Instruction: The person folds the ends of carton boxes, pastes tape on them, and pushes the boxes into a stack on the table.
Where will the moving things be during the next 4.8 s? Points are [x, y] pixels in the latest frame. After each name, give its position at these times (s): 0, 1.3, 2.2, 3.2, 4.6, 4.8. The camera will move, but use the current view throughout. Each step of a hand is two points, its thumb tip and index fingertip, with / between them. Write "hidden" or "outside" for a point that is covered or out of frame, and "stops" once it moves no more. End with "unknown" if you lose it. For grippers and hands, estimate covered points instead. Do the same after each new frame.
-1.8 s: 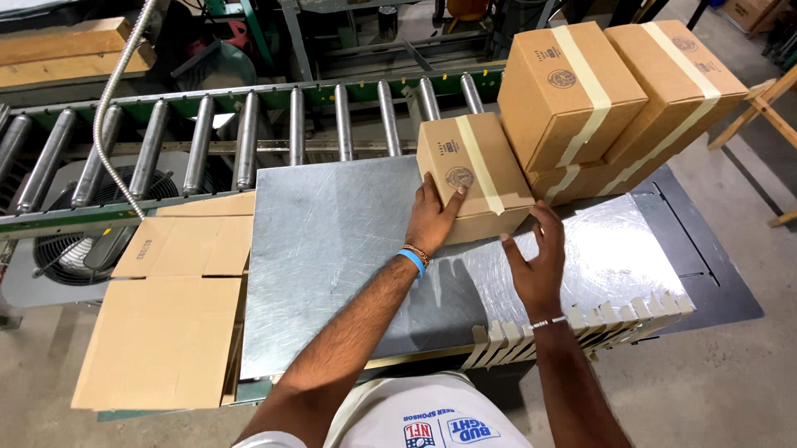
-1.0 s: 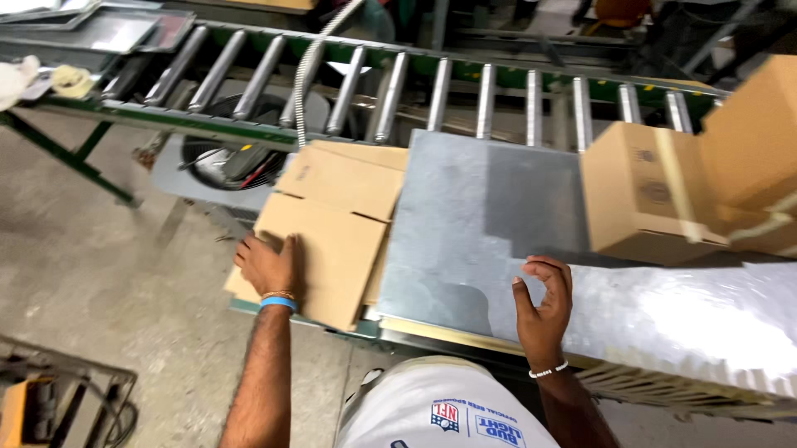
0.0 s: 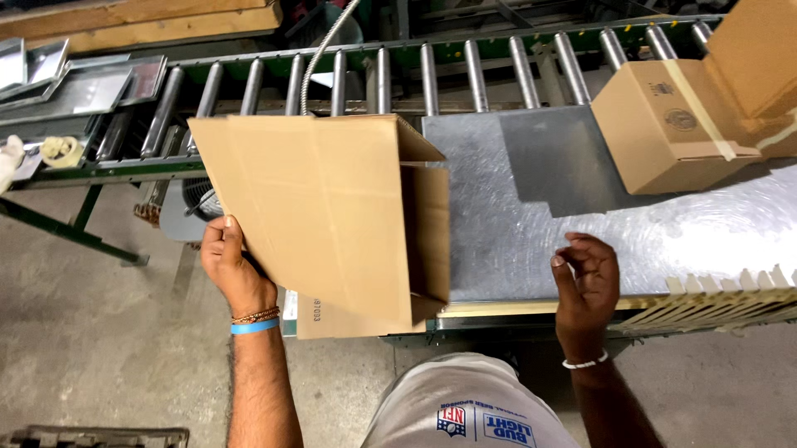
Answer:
foldable cardboard carton: [326, 224] [590, 184] [583, 170] stops
strip of masking tape: hidden hidden [716, 285] [716, 285] [666, 296] [664, 292]
left hand: [230, 219]/[235, 224] [434, 166]/[446, 168] [527, 196]/[477, 144] [522, 196]/[529, 167] [521, 190]/[530, 166] [520, 189]/[529, 166]
right hand: [558, 257]/[574, 247] [699, 210]/[709, 167] [605, 184]/[696, 92] [705, 187]/[691, 163] [672, 287]/[664, 275] [673, 287]/[660, 275]

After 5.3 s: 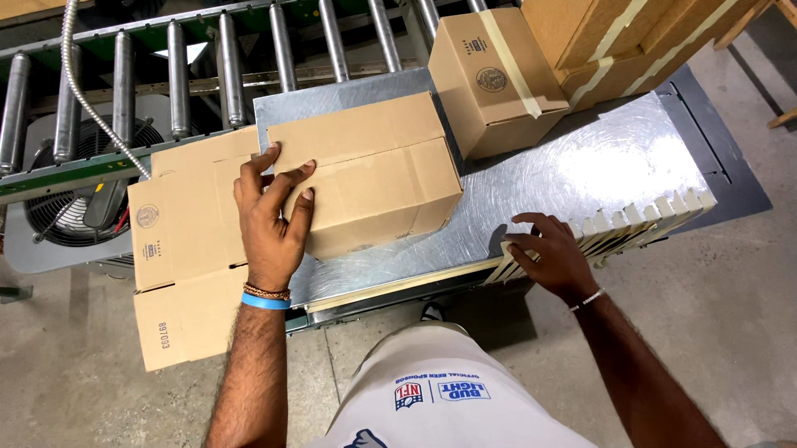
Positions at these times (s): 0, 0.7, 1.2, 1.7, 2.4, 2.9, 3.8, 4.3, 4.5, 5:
strip of masking tape: [502, 261] [501, 270] [514, 303] [528, 360] [369, 236] [376, 183] [361, 132] [342, 151] [332, 148] [346, 145]
left hand: [310, 191]/[314, 165] [308, 191]/[315, 164] [307, 192]/[315, 166] [303, 189]/[313, 165] [305, 189]/[316, 163] [323, 184]/[329, 164] [313, 207]/[301, 187] [295, 198]/[292, 185] [260, 182]/[259, 174] [271, 166]/[270, 165]
right hand: [514, 245]/[507, 237] [516, 253]/[517, 251] [540, 322]/[538, 321] [552, 361]/[547, 358] [400, 176]/[400, 165] [378, 115]/[379, 107] [382, 126]/[419, 82] [389, 125]/[429, 79] [394, 123]/[436, 80] [427, 119]/[444, 86]

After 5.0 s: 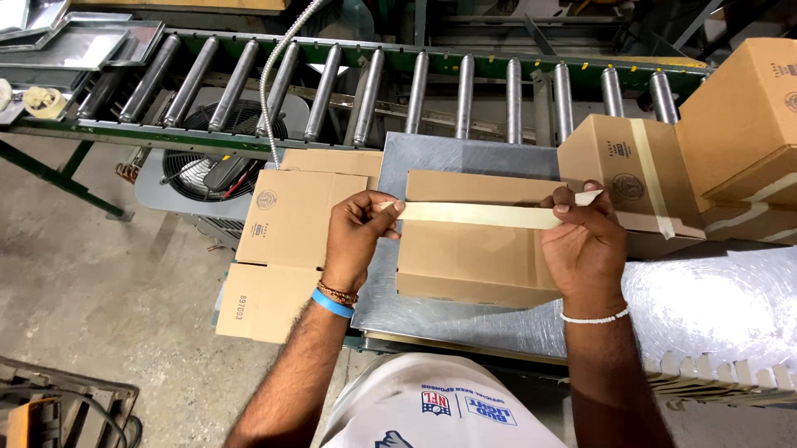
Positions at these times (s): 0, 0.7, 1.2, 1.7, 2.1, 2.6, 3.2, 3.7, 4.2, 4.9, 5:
strip of masking tape: [486, 215] [486, 220] [488, 219] [492, 217] [501, 217] [503, 224] [518, 211] [511, 226] [499, 229] [494, 229] [481, 228]
left hand: [401, 205]/[399, 203] [406, 210]/[401, 210] [404, 208]/[397, 212] [441, 233]/[431, 182] [440, 235]/[439, 195] [436, 236]/[439, 196] [435, 238]/[437, 202] [437, 238]/[439, 201] [438, 240]/[439, 200] [441, 250]/[459, 191] [493, 258]/[521, 226]
right hand: [562, 211]/[591, 188] [563, 223]/[587, 193] [563, 221]/[587, 190] [564, 218]/[589, 186] [577, 222]/[620, 211] [596, 230]/[605, 239] [639, 203]/[648, 223] [615, 234]/[615, 225] [593, 236]/[598, 243] [562, 246]/[564, 248] [561, 245]/[563, 249]

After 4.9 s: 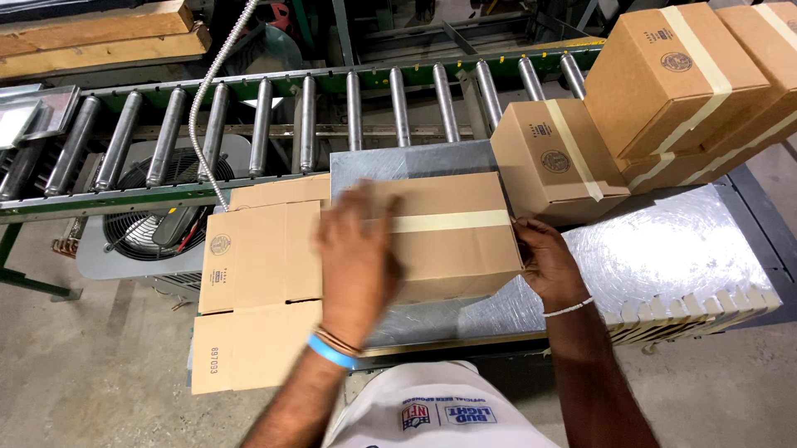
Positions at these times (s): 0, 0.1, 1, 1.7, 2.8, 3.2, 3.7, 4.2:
foldable cardboard carton: [433, 236] [431, 236] [433, 234] [434, 232] [429, 242] [416, 240] [422, 239] [421, 248]
left hand: [394, 252]/[397, 192] [441, 248]/[460, 212] [402, 251]/[361, 209] [385, 250]/[348, 199] [354, 260]/[341, 259] [394, 275]/[378, 271] [384, 253]/[333, 195] [401, 272]/[391, 233]
right hand: [509, 224]/[511, 226] [507, 223]/[510, 226] [507, 221]/[508, 227] [510, 226]/[506, 232] [521, 247]/[511, 244] [459, 252]/[448, 229] [451, 251]/[493, 169] [454, 246]/[447, 222]

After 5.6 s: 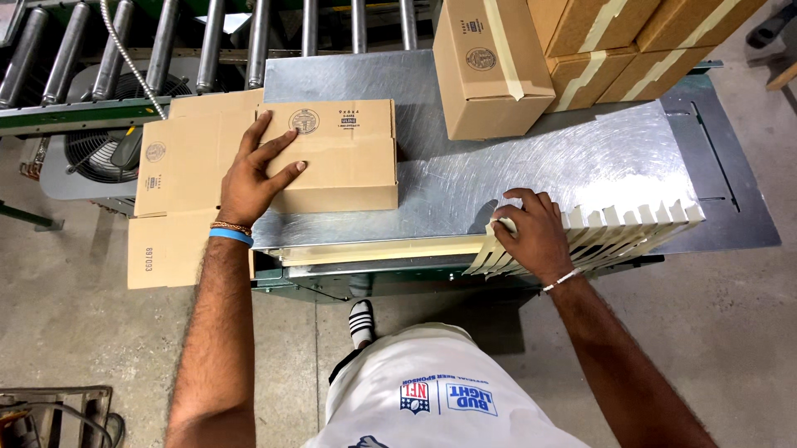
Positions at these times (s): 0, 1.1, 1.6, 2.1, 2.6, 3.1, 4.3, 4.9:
strip of masking tape: [486, 249] [491, 254] [498, 321] [314, 182] [337, 158] [308, 125] [293, 120] [302, 130]
right hand: [496, 226]/[495, 218] [513, 254]/[512, 260] [540, 290]/[540, 293] [357, 136]/[362, 140] [367, 103]/[366, 99] [347, 109]/[367, 84] [371, 113]/[409, 87] [378, 120]/[404, 87]

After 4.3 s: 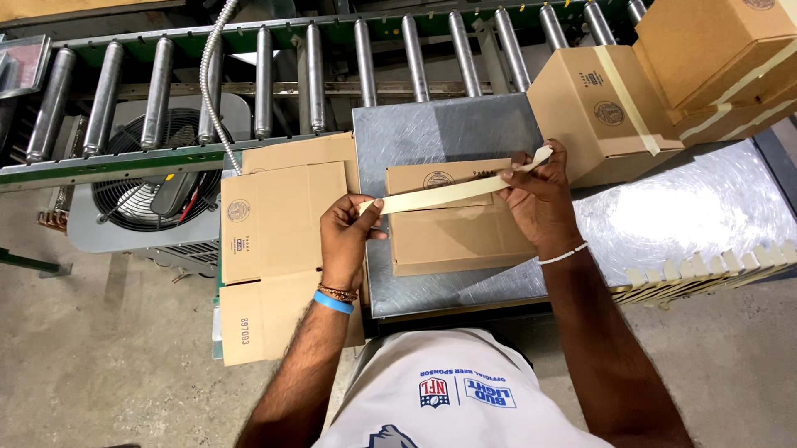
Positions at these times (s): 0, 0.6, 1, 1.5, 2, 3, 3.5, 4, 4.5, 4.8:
strip of masking tape: [451, 192] [455, 202] [455, 200] [458, 196] [482, 191] [468, 206] [463, 207] [450, 207] [465, 207] [461, 206]
left hand: [379, 202]/[378, 203] [393, 206]/[388, 206] [387, 204]/[385, 207] [422, 217]/[414, 183] [423, 225]/[412, 187] [422, 226]/[413, 188] [429, 227]/[418, 180] [565, 255]/[547, 203] [452, 233]/[411, 191] [424, 232]/[387, 197]
right hand: [504, 173]/[545, 146] [516, 181]/[543, 146] [516, 180]/[539, 145] [513, 177]/[543, 144] [554, 183]/[593, 168] [550, 195]/[562, 201] [529, 207]/[538, 213] [531, 200]/[537, 207] [527, 206]/[538, 214] [528, 214]/[534, 219]

